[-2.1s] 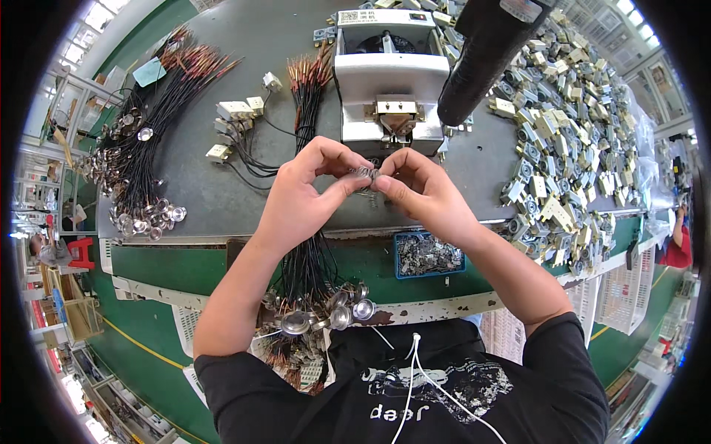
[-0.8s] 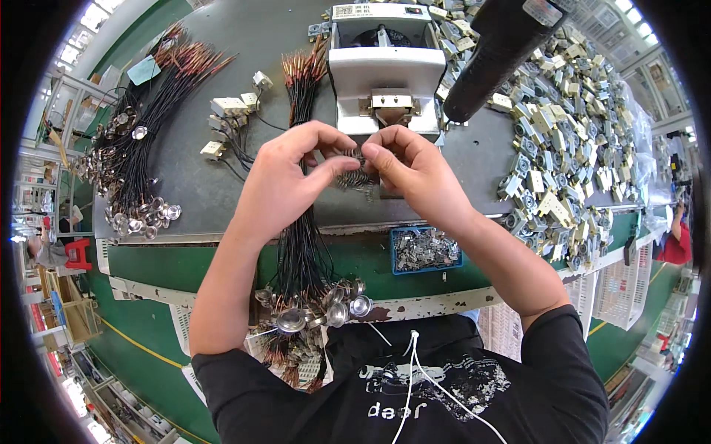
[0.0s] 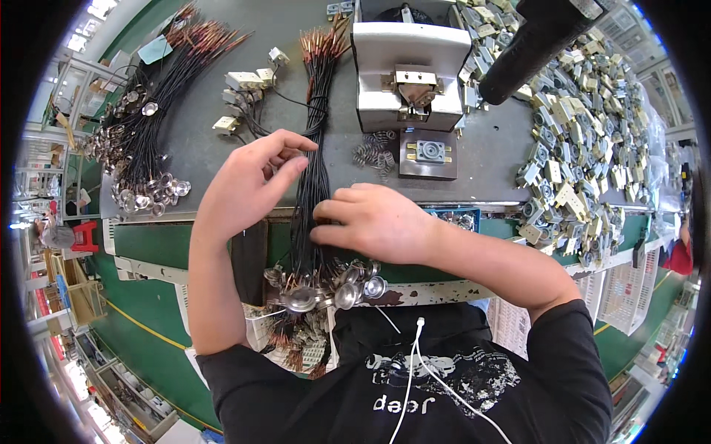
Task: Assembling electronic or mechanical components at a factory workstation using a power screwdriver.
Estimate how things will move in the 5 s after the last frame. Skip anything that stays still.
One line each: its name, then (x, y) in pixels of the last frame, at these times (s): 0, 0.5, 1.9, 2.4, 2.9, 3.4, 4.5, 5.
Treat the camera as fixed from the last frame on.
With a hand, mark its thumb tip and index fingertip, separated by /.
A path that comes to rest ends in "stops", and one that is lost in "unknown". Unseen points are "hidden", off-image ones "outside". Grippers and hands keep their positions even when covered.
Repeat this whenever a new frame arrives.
black wire with round metal disc: hidden (363, 195) (360, 160) (373, 189) hidden hidden (355, 209) (363, 208)
small bunch of black wires with metal discs: hidden hidden (253, 241) (268, 243) (251, 221) (292, 251) (264, 230) (287, 235)
left hand: (300, 163)/(306, 148) (304, 212)/(317, 199) (288, 210)/(315, 204) (290, 216)/(299, 225) (271, 207)/(282, 216) (298, 238)/(320, 228) (273, 226)/(287, 218) (292, 215)/(315, 203)
right hand: (345, 244)/(319, 236) (384, 251)/(368, 214) (367, 228)/(359, 213) (373, 246)/(352, 236) (385, 233)/(350, 227) (370, 238)/(352, 228) (377, 211)/(370, 201) (383, 206)/(378, 197)

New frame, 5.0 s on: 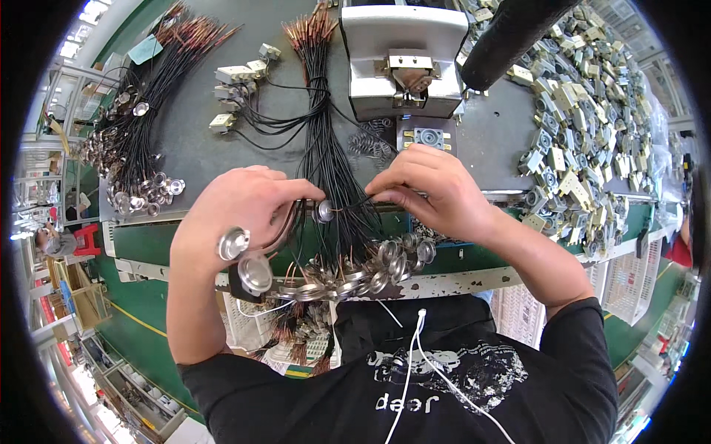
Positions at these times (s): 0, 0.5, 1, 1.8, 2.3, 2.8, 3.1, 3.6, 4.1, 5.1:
black wire with round metal disc: (361, 201) (361, 192) (373, 141) (407, 115) (424, 182) (432, 189) (454, 185) (462, 157) (449, 151) (439, 184)
small bunch of black wires with metal discs: (283, 231) (264, 207) (249, 208) (317, 244) hidden hidden hidden hidden hidden hidden
left hand: (287, 210)/(311, 197) (276, 195)/(287, 186) (268, 196)/(276, 192) (345, 208)/(345, 195) (413, 140)/(424, 130) (411, 142)/(418, 135) (426, 176)/(440, 157) (410, 155)/(425, 140) (416, 162)/(420, 150) (416, 195)/(412, 171)
right hand: (382, 198)/(376, 189) (380, 190)/(376, 183) (403, 150)/(395, 147) (425, 129)/(389, 121) (434, 214)/(410, 191) (439, 224)/(413, 197) (465, 216)/(435, 200) (475, 169)/(483, 132) (490, 121)/(460, 105) (446, 193)/(432, 162)

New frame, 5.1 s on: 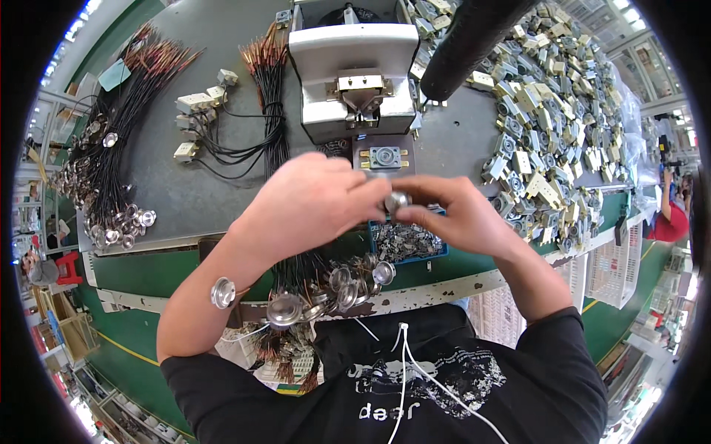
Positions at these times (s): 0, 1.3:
black wire with round metal disc: (394, 202) (380, 158)
black power screwdriver: (469, 40) (486, 49)
left hand: (372, 215)/(366, 193) (370, 171)/(380, 149)
right hand: (403, 210)/(388, 181) (441, 1)/outside

